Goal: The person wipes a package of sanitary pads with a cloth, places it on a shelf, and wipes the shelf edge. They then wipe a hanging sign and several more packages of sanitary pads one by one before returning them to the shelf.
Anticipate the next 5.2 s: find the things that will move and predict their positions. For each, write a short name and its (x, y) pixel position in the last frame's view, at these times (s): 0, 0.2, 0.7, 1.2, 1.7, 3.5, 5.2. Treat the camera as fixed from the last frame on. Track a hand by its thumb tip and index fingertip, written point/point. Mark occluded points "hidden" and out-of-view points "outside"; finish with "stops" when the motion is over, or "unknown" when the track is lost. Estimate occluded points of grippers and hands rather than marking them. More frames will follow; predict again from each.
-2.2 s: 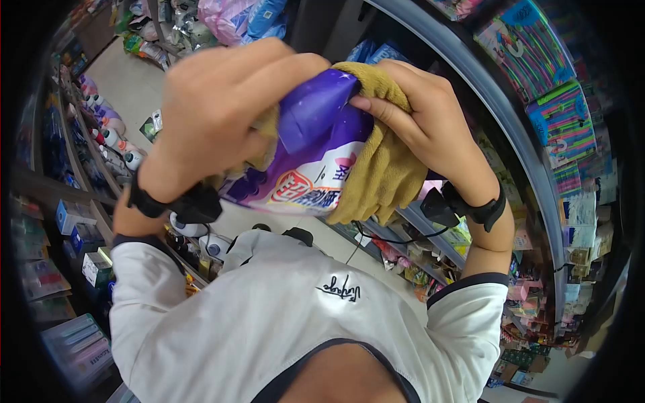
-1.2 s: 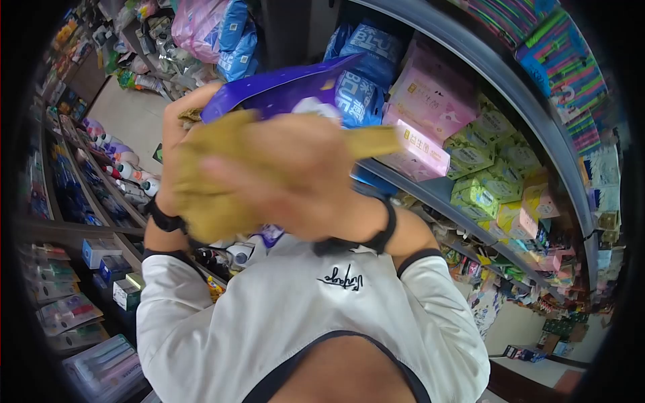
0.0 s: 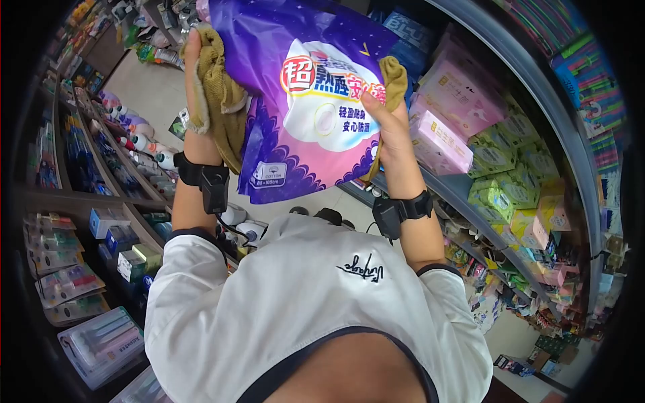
purple sanitary pad package: (307, 101) (319, 88) (289, 85) (311, 101) (295, 134) hidden hidden
mustard cloth with pale edging: (212, 117) (239, 113) (293, 172) (228, 152) (320, 210) hidden hidden
mustard yellow cloth: (392, 86) (404, 83) (384, 83) (395, 138) (400, 154) hidden hidden
right hand: (358, 98)/(369, 72) (373, 86)/(386, 67) (334, 90)/(381, 62) (361, 139)/(403, 126) (347, 149)/(408, 138) unknown

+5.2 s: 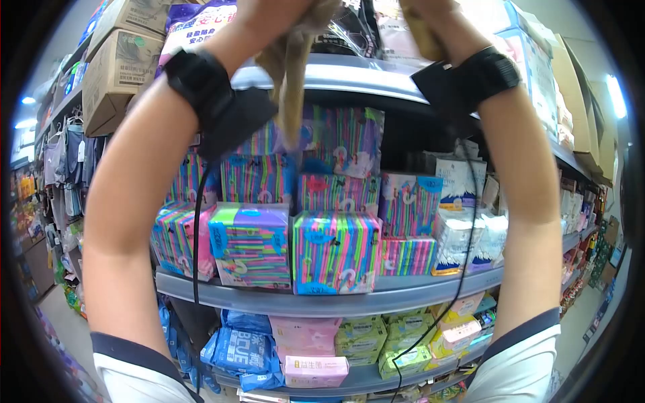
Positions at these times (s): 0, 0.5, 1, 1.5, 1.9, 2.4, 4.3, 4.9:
mustard cloth with pale edging: (289, 60) (299, 110) (358, 121) (315, 117) (296, 114) (344, 145) hidden (116, 228)
mustard yellow cloth: (423, 35) (428, 106) (506, 150) (517, 160) (558, 142) (532, 125) hidden (106, 250)
left hand: outside (309, 67)/(321, 46) (375, 70)/(371, 53) (319, 64)/(329, 41) (303, 49)/(293, 33) (346, 67)/(350, 38) unknown
right hand: outside (420, 83)/(425, 78) (443, 92)/(444, 94) (508, 118)/(510, 114) (558, 146)/(558, 143) (535, 131)/(534, 127) unknown

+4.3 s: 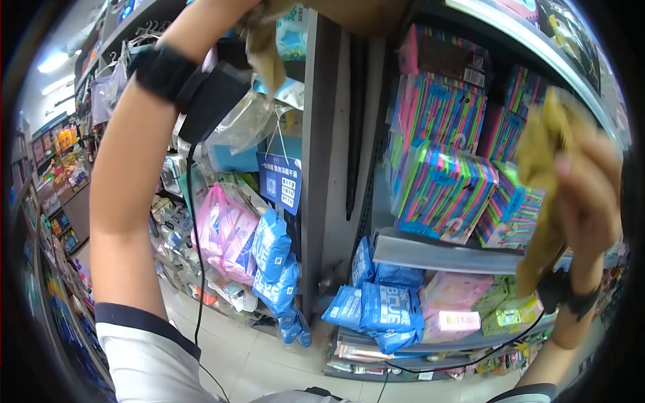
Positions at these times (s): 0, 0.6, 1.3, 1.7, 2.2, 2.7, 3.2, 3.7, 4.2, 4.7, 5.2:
mustard cloth with pale edging: hidden (286, 169) (300, 143) (309, 23) (322, 12) (323, 67) (340, 36) (339, 71) (312, 133) (287, 172) (202, 114)
mustard yellow cloth: hidden (287, 211) (326, 144) (323, 79) (325, 50) (314, 116) (354, 87) (325, 159) (314, 208) (305, 245) (273, 148)

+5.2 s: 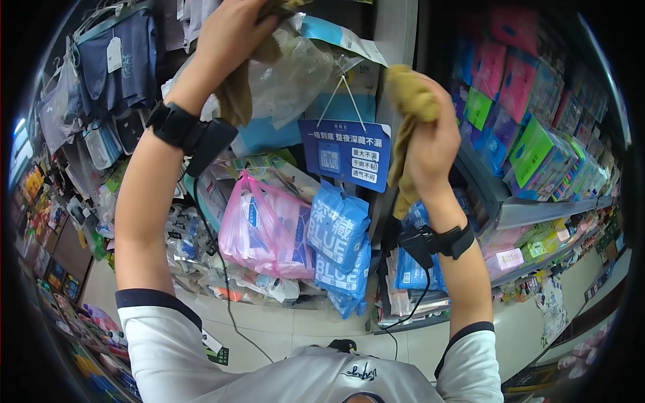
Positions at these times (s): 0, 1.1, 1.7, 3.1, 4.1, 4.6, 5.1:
mustard cloth with pale edging: (247, 71) (242, 58) (210, 71) (189, 216) (229, 304) (225, 320) (235, 323)
mustard yellow cloth: (410, 121) (309, 117) (307, 110) (412, 144) (394, 165) (392, 199) (393, 195)
left hand: (284, 14)/outside (252, 34)/(252, 21) (224, 40)/(225, 32) (170, 177)/(164, 152) (216, 288)/(213, 277) (210, 305)/(207, 294) (219, 303)/(215, 293)
right hand: (413, 100)/(413, 78) (290, 66)/(283, 55) (287, 65)/(282, 55) (442, 56)/(442, 43) (401, 101)/(402, 86) (375, 205)/(381, 191) (366, 201)/(388, 187)

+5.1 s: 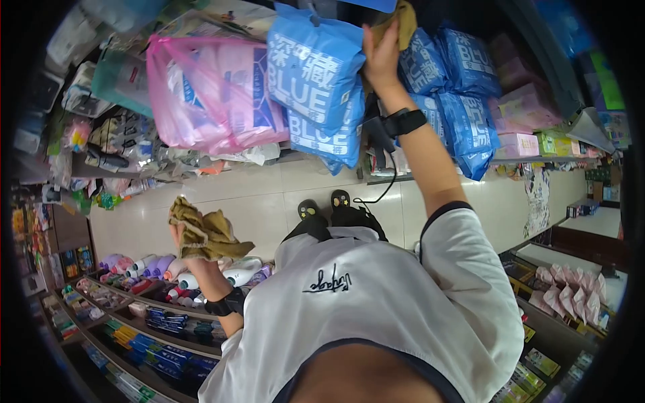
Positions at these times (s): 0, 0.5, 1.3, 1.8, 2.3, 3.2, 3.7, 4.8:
mustard cloth with pale edging: (207, 234) (216, 230) (227, 210) (267, 196) (391, 173) (540, 31) (532, 30) (533, 44)
mustard yellow cloth: (401, 25) (377, 75) (385, 59) (469, 217) (587, 174) (575, 143) stops
left hand: (181, 219)/(173, 206) (194, 212)/(187, 199) (205, 194)/(202, 178) (249, 173)/(269, 167) (385, 146)/(398, 116) (553, 19)/(545, 1) (551, 22)/(546, 8) (564, 36)/(551, 20)
right hand: (356, 31)/(391, 12) (346, 82)/(367, 65) (364, 73)/(376, 55) (456, 228)/(443, 181) (598, 215)/(610, 218) (575, 139)/(587, 145) (576, 141)/(588, 137) (574, 142)/(590, 135)

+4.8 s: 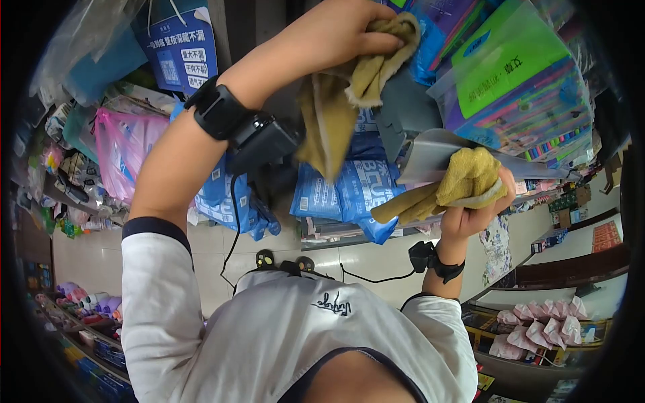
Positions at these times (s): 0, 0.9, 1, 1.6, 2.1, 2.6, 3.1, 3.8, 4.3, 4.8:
mustard cloth with pale edging: (353, 86) (366, 136) (345, 121) (342, 161) (339, 60) (361, 12) (358, 14) (340, 24) (337, 26) (345, 64)
mustard yellow cloth: (459, 183) (458, 187) (458, 188) (456, 189) (457, 192) (454, 191) (451, 193) (454, 199) (456, 200) (459, 204)
left hand: (399, 52)/(385, 43) (401, 111)/(412, 88) (394, 90)/(401, 73) (376, 143)/(391, 131) (350, 33)/(354, 19) (366, 2)/outside (363, 3)/outside (333, 12)/(325, 12) (329, 14)/(322, 14) (338, 35)/(330, 32)
right hand: (455, 184)/(480, 168) (457, 181)/(482, 168) (452, 184)/(482, 169) (446, 182)/(482, 169) (441, 182)/(487, 175) (444, 182)/(490, 175) (449, 186)/(494, 179) (433, 187)/(476, 182) (430, 185)/(468, 176) (417, 196)/(449, 185)

